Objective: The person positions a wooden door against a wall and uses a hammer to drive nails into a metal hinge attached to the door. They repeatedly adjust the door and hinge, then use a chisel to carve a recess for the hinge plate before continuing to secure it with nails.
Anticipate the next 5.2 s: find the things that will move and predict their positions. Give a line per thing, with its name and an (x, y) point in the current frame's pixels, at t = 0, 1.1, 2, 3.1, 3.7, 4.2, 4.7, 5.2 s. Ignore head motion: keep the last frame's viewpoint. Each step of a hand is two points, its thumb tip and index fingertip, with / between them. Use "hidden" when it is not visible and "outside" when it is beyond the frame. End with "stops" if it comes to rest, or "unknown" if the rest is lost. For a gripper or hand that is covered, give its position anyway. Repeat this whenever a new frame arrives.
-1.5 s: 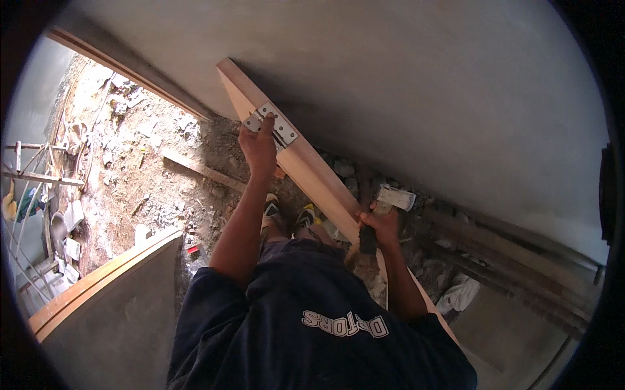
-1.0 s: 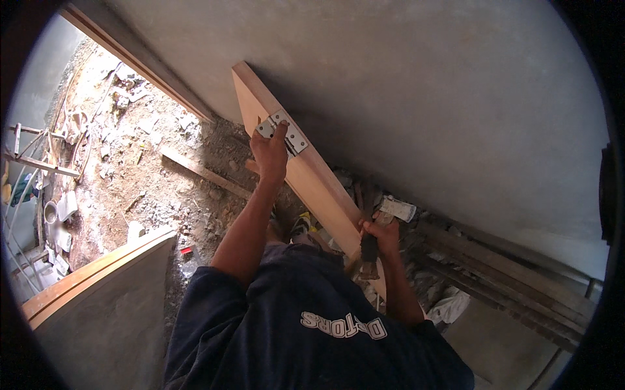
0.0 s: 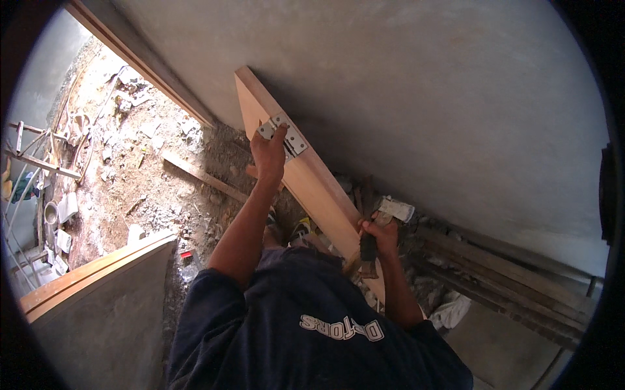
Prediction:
metal door hinge: (283, 137) (231, 210) (230, 196) stops
hatchet-style hammer with wooden handle: (389, 217) (303, 229) (291, 219) (293, 171) (329, 156) (315, 169) (303, 182) (300, 186)
chisel with black-wrapped handle: (368, 243) (301, 246) (286, 235) (288, 219) (152, 119) (199, 77) (207, 86) (202, 93)
wooden panel door: (323, 205) (323, 205) (323, 205) (323, 205) (302, 172) (296, 180) (289, 190) (285, 194)
left hand: (282, 127)/(280, 130) (235, 207)/(234, 209) (227, 204)/(222, 205) (274, 201)/(275, 185) (168, 120)/(185, 119) (190, 73)/(220, 79) (208, 75)/(221, 84) (205, 80)/(214, 93)
right hand: (366, 223)/(373, 217) (293, 244)/(297, 236) (280, 234)/(286, 226) (273, 195)/(273, 169) (318, 176)/(321, 158) (305, 191)/(310, 176) (293, 200)/(301, 189) (287, 203)/(295, 191)

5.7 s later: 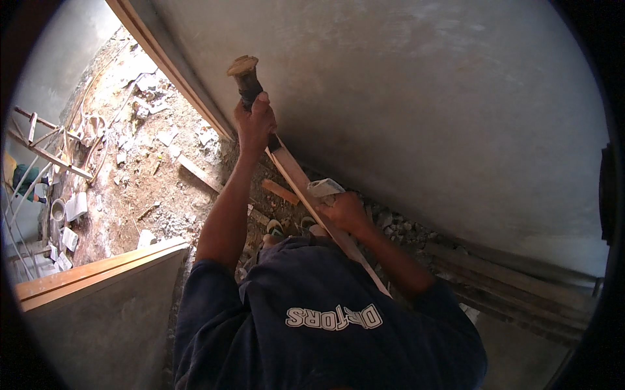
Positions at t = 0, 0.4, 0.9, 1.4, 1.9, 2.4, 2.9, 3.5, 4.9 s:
hatchet-style hammer with wooden handle: (328, 195) (329, 195) (330, 194) (337, 167) (334, 147) (339, 162) (340, 163) (340, 165) (331, 19)
chisel with black-wrapped handle: (254, 101) (245, 103) (252, 103) (261, 111) (240, 119) (246, 112) (253, 107) (255, 109) (258, 122)
left hand: (263, 92)/(264, 106) (253, 94)/(257, 107) (263, 96)/(263, 109) (274, 109)/(270, 116) (246, 116)/(256, 128) (250, 109)/(261, 121) (263, 104)/(266, 116) (266, 107)/(265, 119) (277, 125)/(269, 123)
right hand: (315, 208)/(325, 204) (316, 211)/(323, 199) (317, 210)/(323, 199) (324, 185)/(327, 170) (319, 155)/(325, 148) (324, 169)/(327, 162) (324, 171)/(329, 164) (326, 172)/(330, 165) (320, 47)/(326, 7)

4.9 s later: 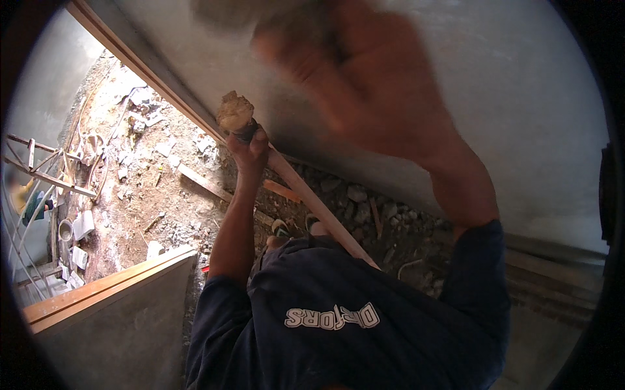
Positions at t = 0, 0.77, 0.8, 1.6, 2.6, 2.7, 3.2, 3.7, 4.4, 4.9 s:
hatchet-style hammer with wooden handle: (278, 19) (271, 75) (288, 73) (370, 126) (338, 129) (330, 128) (253, 118) (261, 108) (368, 208) (357, 208)
chisel with black-wrapped handle: (244, 127) (246, 133) (252, 134) (229, 137) (242, 133) (241, 132) (246, 142) (244, 144) (306, 193) (307, 200)
left hand: (263, 129)/(256, 127) (267, 135)/(256, 126) (269, 136)/(257, 126) (238, 137)/(247, 138) (252, 135)/(254, 132) (254, 136)/(256, 132) (264, 136)/(257, 130) (269, 141)/(256, 134) (315, 209)/(311, 188) (313, 218)/(314, 193)
right hand: (268, 52)/(275, 8) (267, 116)/(278, 97) (272, 109)/(283, 90) (351, 132)/(350, 130) (321, 144)/(329, 137) (314, 145)/(321, 135) (268, 141)/(279, 118) (263, 138)/(280, 119) (354, 216)/(353, 200) (346, 221)/(349, 210)

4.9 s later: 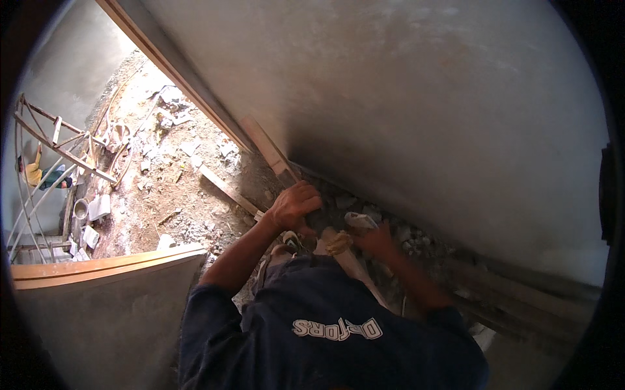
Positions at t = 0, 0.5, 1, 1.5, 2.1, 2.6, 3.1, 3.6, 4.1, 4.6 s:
hatchet-style hammer with wooden handle: (362, 224) (356, 236) (355, 251) (337, 283) (339, 282) (334, 279) (333, 277) (336, 289) (334, 282) (337, 305)
chisel with black-wrapped handle: (310, 212) (308, 208) (292, 225) (286, 226) (285, 229) (284, 227) (282, 225) (280, 222) (276, 223) (281, 230)
left hand: (314, 229)/(316, 205) (317, 232)/(314, 205) (304, 240)/(299, 222) (296, 239)/(292, 225) (293, 242)/(290, 225) (293, 240)/(288, 224) (292, 237)/(288, 220) (290, 234)/(286, 217) (288, 236)/(282, 221) (290, 242)/(285, 227)
right hand: (350, 237)/(354, 226) (335, 253)/(343, 235) (341, 253)/(341, 244) (328, 278)/(326, 269) (330, 277)/(331, 271) (329, 275)/(325, 269) (327, 271)/(321, 262) (321, 276)/(323, 272) (324, 275)/(322, 266) (320, 292)/(322, 288)

